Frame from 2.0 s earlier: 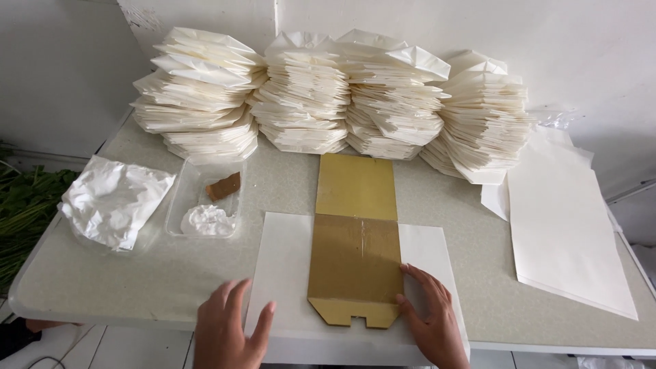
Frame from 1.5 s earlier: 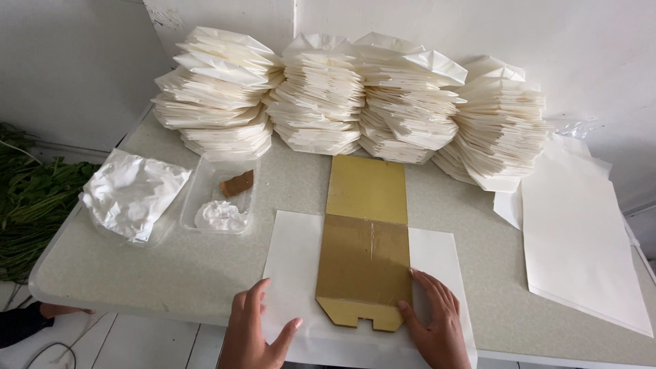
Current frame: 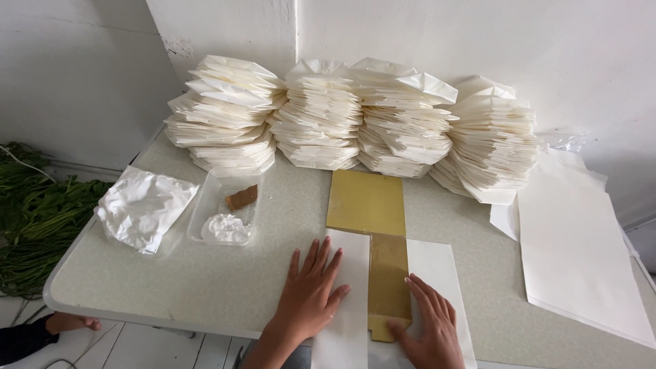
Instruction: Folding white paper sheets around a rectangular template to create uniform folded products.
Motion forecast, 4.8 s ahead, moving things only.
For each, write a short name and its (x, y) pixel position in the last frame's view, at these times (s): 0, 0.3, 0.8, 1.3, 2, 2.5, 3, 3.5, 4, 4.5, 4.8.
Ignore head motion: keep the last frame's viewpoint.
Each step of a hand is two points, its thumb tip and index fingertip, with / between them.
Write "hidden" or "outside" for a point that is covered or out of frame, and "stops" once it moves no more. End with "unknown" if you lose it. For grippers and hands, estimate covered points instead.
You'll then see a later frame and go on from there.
left hand: (348, 286)/(340, 250) (341, 355)/(350, 301) (349, 368)/(348, 301) (337, 337)/(351, 309) (348, 346)/(356, 310) (347, 344)/(360, 313) (327, 291)/(333, 252) (334, 290)/(335, 244) (334, 291)/(334, 245) (331, 297)/(336, 247) outside/(336, 307)
right hand: (389, 323)/(408, 280) (378, 345)/(386, 301) (400, 327)/(389, 316) (382, 344)/(386, 309) (379, 340)/(381, 308) (378, 338)/(381, 308) (380, 339)/(383, 306) (376, 337)/(382, 300) (385, 315)/(384, 279) (359, 269)/(357, 230) (362, 268)/(362, 227)

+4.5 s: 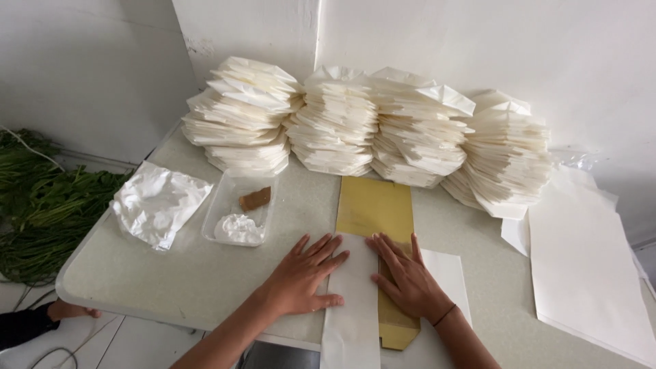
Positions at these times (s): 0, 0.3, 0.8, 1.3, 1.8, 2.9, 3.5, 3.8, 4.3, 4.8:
left hand: (343, 302)/(349, 252) outside/(350, 313) outside/(340, 363) (352, 296)/(366, 269) (354, 303)/(365, 278) (354, 306)/(366, 282) stops
right hand: (373, 275)/(372, 236) (375, 274)/(377, 234) (374, 273)/(378, 232) (375, 272)/(375, 233) (447, 277)/(497, 257) (443, 302)/(477, 289) (458, 302)/(463, 270) (401, 292)/(417, 253) (388, 287)/(399, 249) (381, 280)/(391, 247)

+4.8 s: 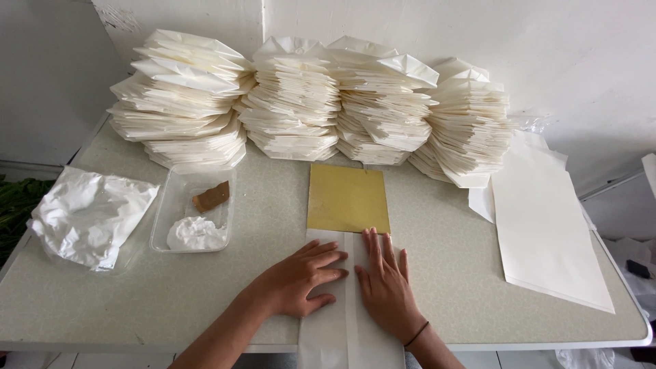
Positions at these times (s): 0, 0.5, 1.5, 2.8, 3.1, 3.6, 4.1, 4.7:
white paper sheet: (352, 301) (351, 301) (352, 304) (349, 301) (348, 301) (364, 300) (353, 278) (352, 262)
left hand: (334, 299)/(347, 274) (334, 301)/(343, 276) (335, 290)/(343, 265) (336, 286)/(343, 264) (334, 288)/(338, 262) (336, 287)/(336, 268) (327, 274)/(327, 270) (326, 269)/(326, 265)
right hand: (360, 267)/(366, 232) (352, 267)/(356, 227) outside outside outside/(394, 349) unknown

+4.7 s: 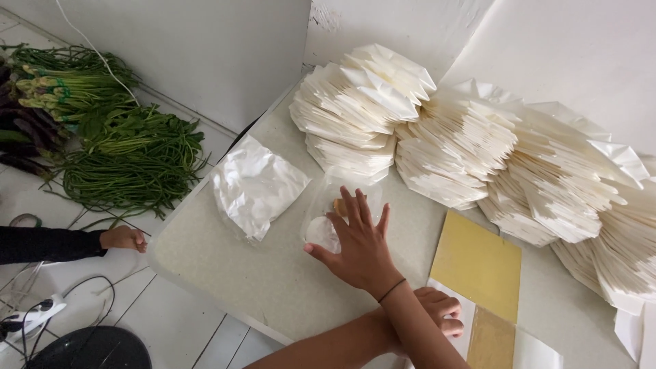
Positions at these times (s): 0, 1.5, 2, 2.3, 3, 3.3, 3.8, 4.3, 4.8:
white paper sheet: (472, 340) (472, 367) (475, 368) outside outside outside outside stops
left hand: (437, 331)/(438, 327) (449, 355)/(455, 316) (451, 355)/(456, 314) (450, 355)/(456, 315) (451, 355)/(457, 315) (452, 349)/(457, 314) (452, 343)/(456, 312) (451, 330)/(458, 313) (449, 331)/(457, 314)
right hand: (301, 247)/(327, 218) (505, 346)/(483, 308) (515, 359)/(479, 322) (504, 340)/(475, 310) (520, 360)/(475, 338) outside/(469, 353) outside/(474, 351) outside/(472, 346) (505, 339)/(480, 305)

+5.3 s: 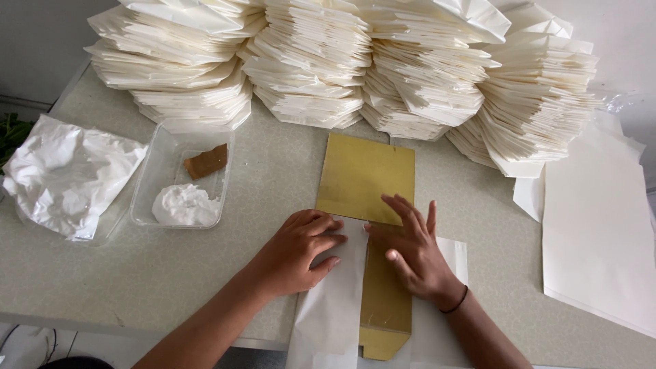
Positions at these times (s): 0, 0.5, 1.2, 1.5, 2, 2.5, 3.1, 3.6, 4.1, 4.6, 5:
white paper sheet: (367, 297) (367, 298) (367, 298) (367, 300) (369, 301) (382, 274) (379, 251) (363, 256) (362, 306) (367, 314) (367, 312)
left hand: (338, 261)/(345, 242) (338, 261)/(345, 240) (343, 260)/(347, 240) (342, 260)/(346, 241) (338, 259)/(344, 242) (346, 243)/(351, 227) (339, 225)/(333, 207) (264, 192)/(234, 174) (329, 248)/(340, 234) (336, 259)/(342, 238) (335, 260)/(341, 239)
right hand: (388, 257)/(364, 233) (384, 262)/(361, 248) (378, 318)/(357, 310) (376, 325)/(358, 315) (406, 266)/(386, 244) (164, 234)/(180, 182) (143, 225)/(183, 181) (151, 211)/(178, 181) (336, 302)/(277, 256) (355, 364)/(349, 307) (370, 351)/(348, 301)

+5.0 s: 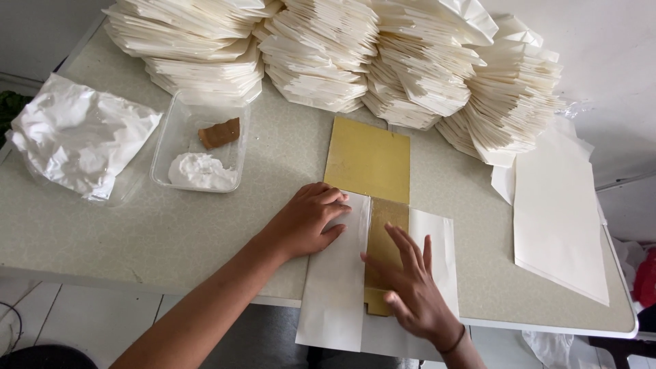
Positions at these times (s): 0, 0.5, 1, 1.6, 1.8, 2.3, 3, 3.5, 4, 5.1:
right hand: (385, 296)/(359, 262) (394, 314)/(358, 294) (399, 328)/(357, 311) (385, 334)/(361, 287) (371, 339)/(349, 294) (382, 312)/(358, 276) (380, 342)/(363, 292) outside/(355, 319) outside/(353, 342) (449, 341)/(481, 326)

